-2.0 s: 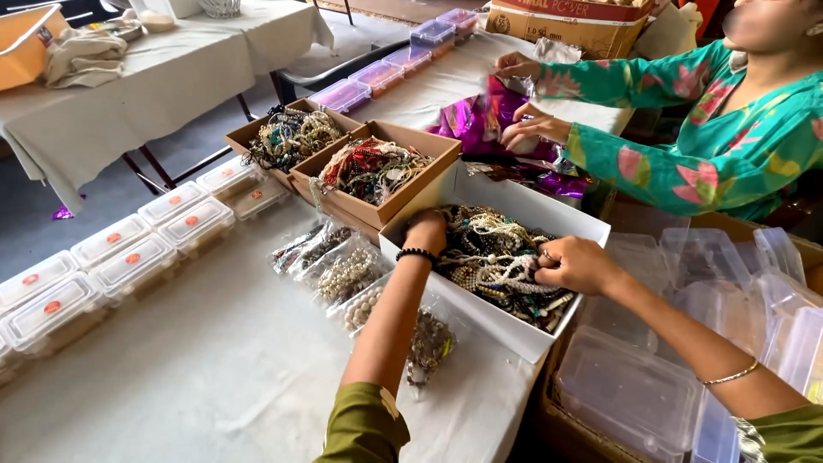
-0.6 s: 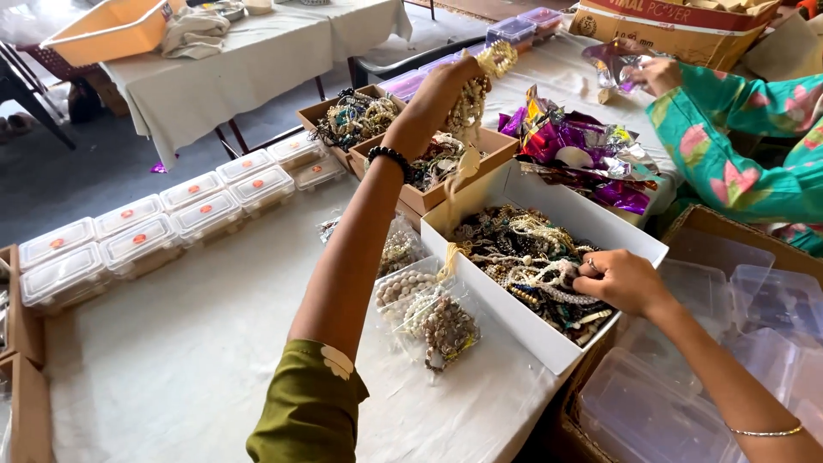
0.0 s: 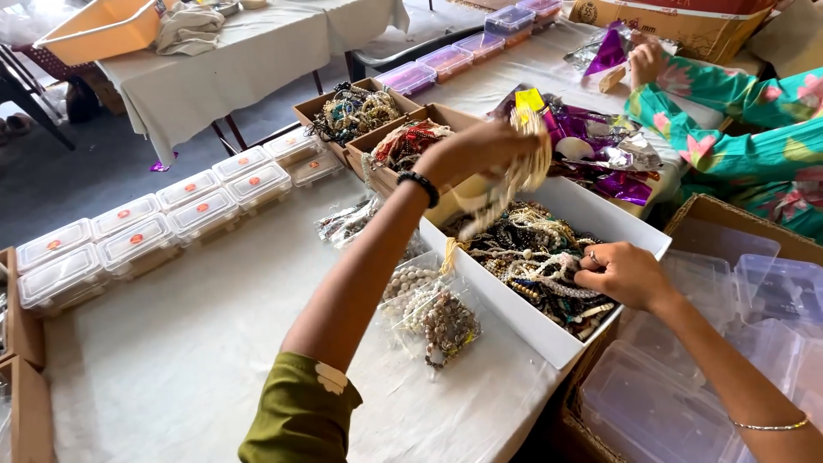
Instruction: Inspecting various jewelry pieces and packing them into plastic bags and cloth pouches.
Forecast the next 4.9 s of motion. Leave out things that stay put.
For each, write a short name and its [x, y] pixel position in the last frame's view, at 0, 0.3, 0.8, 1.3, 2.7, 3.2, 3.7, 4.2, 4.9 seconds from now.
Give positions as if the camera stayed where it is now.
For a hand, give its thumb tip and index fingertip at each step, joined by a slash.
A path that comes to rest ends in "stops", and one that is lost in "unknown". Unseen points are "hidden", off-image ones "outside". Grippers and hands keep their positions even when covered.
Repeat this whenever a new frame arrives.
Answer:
cream bead necklace: hidden hidden hidden hidden [262, 327] [235, 340] [226, 348] [219, 381] [249, 405]
bunch of pearl and gold bead strands: [517, 165] [498, 219] stops
left hand: [543, 134]/[515, 165] [474, 199]/[472, 200] [471, 189]/[472, 192] [471, 213]/[471, 215] [172, 339]/[179, 341] [118, 374]/[130, 358] [207, 370]/[227, 360] [128, 421]/[144, 407] [223, 426]/[266, 413]
right hand: [579, 279]/[593, 277] [582, 277]/[595, 275] [583, 270]/[598, 272] [580, 267]/[599, 268] [435, 227]/[438, 221] [412, 231]/[406, 221] [442, 195]/[424, 166] [286, 349]/[277, 347] [268, 370]/[261, 377]

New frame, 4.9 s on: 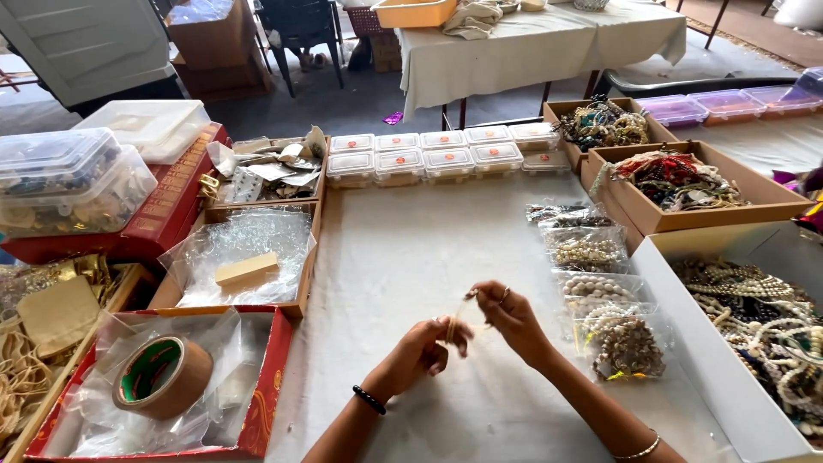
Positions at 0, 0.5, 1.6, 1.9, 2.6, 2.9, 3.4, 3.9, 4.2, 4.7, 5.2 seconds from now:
left hand: [444, 316]/[467, 328] [442, 306]/[471, 316] [447, 306]/[465, 318] [452, 311]/[472, 321] [462, 327]/[464, 329] [462, 329]/[465, 333] [459, 321]/[459, 306] [462, 324]/[460, 316] [457, 320]/[454, 314] [464, 325]/[462, 316] [452, 319]/[444, 300]
right hand: [478, 299]/[469, 302] [468, 322]/[467, 315] [473, 325]/[470, 317] [478, 316]/[475, 310] [470, 331]/[454, 308] [469, 328]/[457, 314] [466, 321]/[460, 312] [470, 318]/[460, 318] [471, 316]/[461, 312] [469, 323]/[463, 319] [472, 315]/[460, 313]

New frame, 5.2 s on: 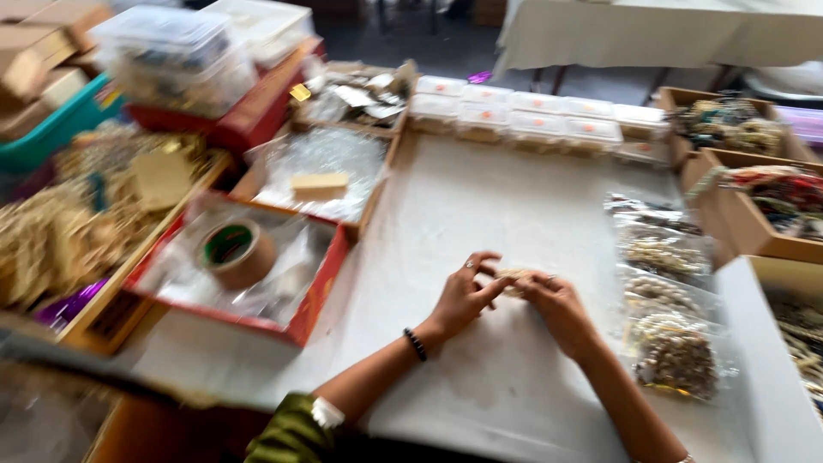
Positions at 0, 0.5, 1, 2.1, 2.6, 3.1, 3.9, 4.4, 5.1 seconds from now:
cream bead necklace: [516, 280] [525, 267] [526, 270] [521, 275] [515, 283] [516, 276] [372, 252] [268, 235] [448, 220]
brown tape roll: [237, 253] [237, 253] [237, 253] [237, 253] [237, 253] [237, 253] [227, 242] [229, 205] [219, 210]
small clear plastic bag: hidden hidden hidden [199, 206] [201, 223] [188, 218] [176, 210] [195, 218] [166, 228]
left hand: [504, 279]/[500, 261] [417, 295]/[417, 284] [191, 227]/[193, 221] [172, 224]/[182, 224] [197, 201]/[201, 195] [170, 215]/[189, 211] [175, 227]/[186, 218] [207, 270]/[211, 237] [226, 277]/[223, 251]
right hand: [525, 282]/[512, 278] [537, 264]/[528, 260] [539, 267]/[529, 264] [534, 273]/[525, 267] [522, 283]/[516, 278] [520, 281]/[516, 269] [264, 248]/[243, 242] [268, 224]/[253, 206] [456, 214]/[452, 199]

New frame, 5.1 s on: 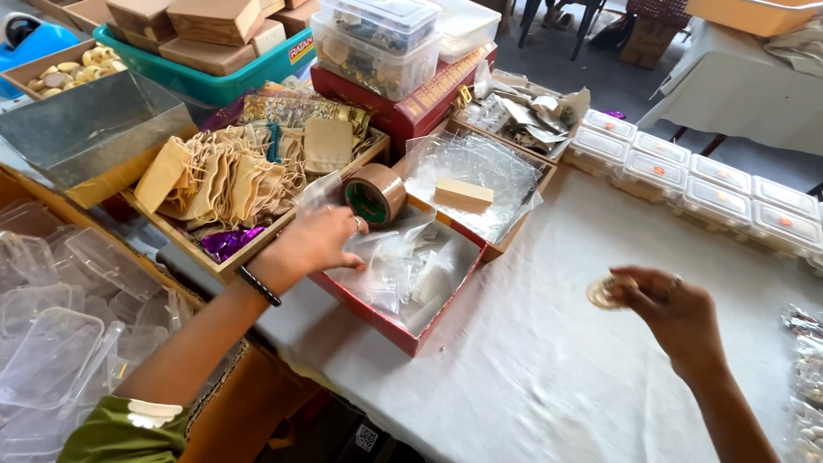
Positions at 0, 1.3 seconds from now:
cream bead necklace: [608, 292] [402, 238]
brown tape roll: [373, 194] [365, 223]
small clear plastic bag: [321, 195] [345, 139]
left hand: [356, 261]/[361, 234] [319, 146]/[331, 154]
right hand: [624, 290]/[621, 270] [402, 224]/[407, 217]

